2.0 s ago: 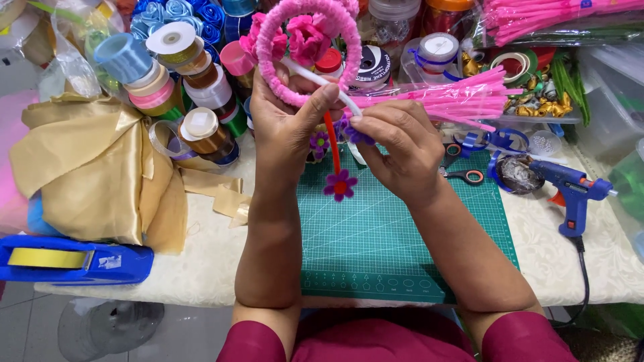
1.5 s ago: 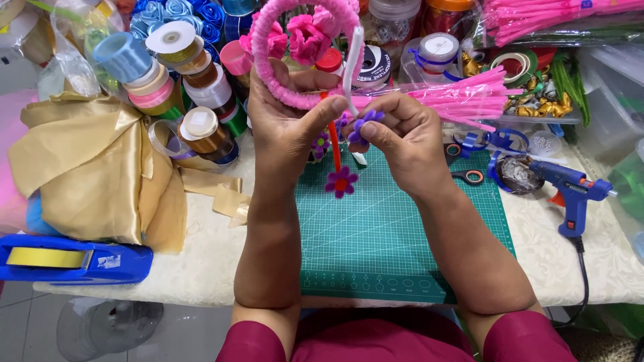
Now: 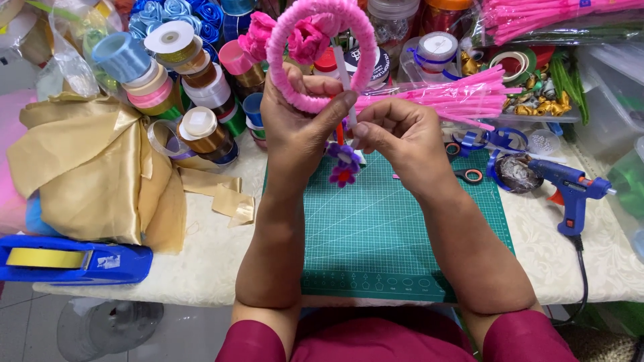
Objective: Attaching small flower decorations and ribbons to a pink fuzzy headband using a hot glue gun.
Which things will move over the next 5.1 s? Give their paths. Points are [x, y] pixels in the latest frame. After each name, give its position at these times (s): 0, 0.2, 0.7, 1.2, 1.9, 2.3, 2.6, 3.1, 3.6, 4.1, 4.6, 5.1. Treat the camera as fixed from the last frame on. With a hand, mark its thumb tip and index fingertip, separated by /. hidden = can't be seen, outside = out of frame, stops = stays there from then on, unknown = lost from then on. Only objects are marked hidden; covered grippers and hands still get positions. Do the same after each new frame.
pink fuzzy ring with red-stemmed flower: [321, 54] [329, 57] [316, 58] [310, 58] [313, 60] [321, 62] [333, 68] [335, 70] [356, 81] [384, 93] [385, 92] [391, 98]
purple flower with white pipe-cleaner stem: [351, 116] [358, 116] [375, 115] [369, 122] [365, 129] [367, 128] [377, 135] [373, 138] [384, 155] [401, 168] stops
left hand: [351, 96]/[309, 79] [360, 98]/[321, 68] [351, 105]/[302, 90] [348, 97]/[298, 91] [344, 99]/[299, 88] [355, 100]/[305, 92] [361, 108]/[313, 97] [365, 112]/[317, 98] [384, 129]/[332, 114] [408, 136]/[381, 92] [411, 138]/[381, 79] [409, 140]/[382, 85]
right hand: [356, 126]/[357, 122] [354, 125]/[360, 119] [375, 116]/[379, 123] [367, 123]/[371, 131] [363, 134]/[364, 129] [360, 132]/[362, 120] [368, 123]/[369, 126] [363, 129]/[367, 122] [387, 129]/[383, 98] [394, 118]/[400, 125] [395, 109]/[400, 119] [398, 118]/[397, 118]

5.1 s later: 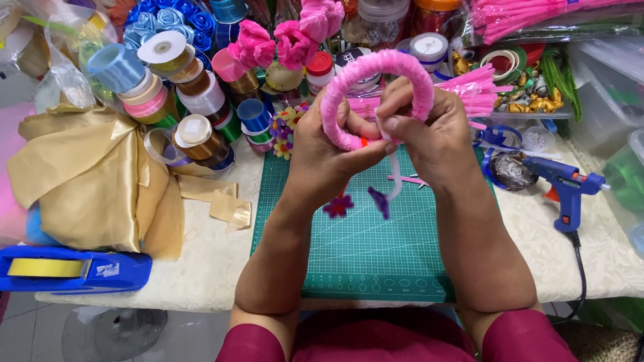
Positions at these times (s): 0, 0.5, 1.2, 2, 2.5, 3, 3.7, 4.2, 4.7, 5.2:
pink fuzzy ring with red-stemmed flower: [377, 101] [370, 101] [343, 81] [343, 77] [342, 87] [325, 82] [328, 80] [328, 71] [330, 66] [338, 69]
purple flower with white pipe-cleaner stem: [393, 171] [391, 174] [374, 148] [376, 139] [373, 144] [367, 140] [368, 142] [373, 145] stops
left hand: [397, 142]/[369, 88] [389, 138]/[364, 95] [367, 115]/[325, 109] [367, 108]/[332, 105] [360, 108]/[339, 94] [350, 102]/[345, 102] [359, 122]/[352, 95] [352, 115]/[348, 96] [358, 108]/[358, 94] [361, 116]/[364, 100]
right hand: [385, 120]/[384, 120] [390, 122]/[383, 124] [368, 103]/[358, 107] [372, 94]/[371, 118] [357, 127]/[360, 110] [353, 121]/[357, 114] [352, 116]/[356, 113] [359, 122]/[359, 114] [363, 114]/[365, 111] [360, 117]/[368, 116]

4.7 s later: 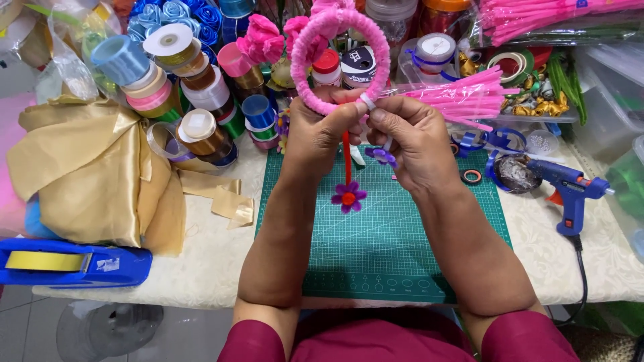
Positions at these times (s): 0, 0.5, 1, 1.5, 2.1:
left hand: [368, 106]/[368, 92] [371, 113]/[373, 98] [367, 115]/[371, 97] [372, 121]/[375, 103] [363, 105]/[378, 91]

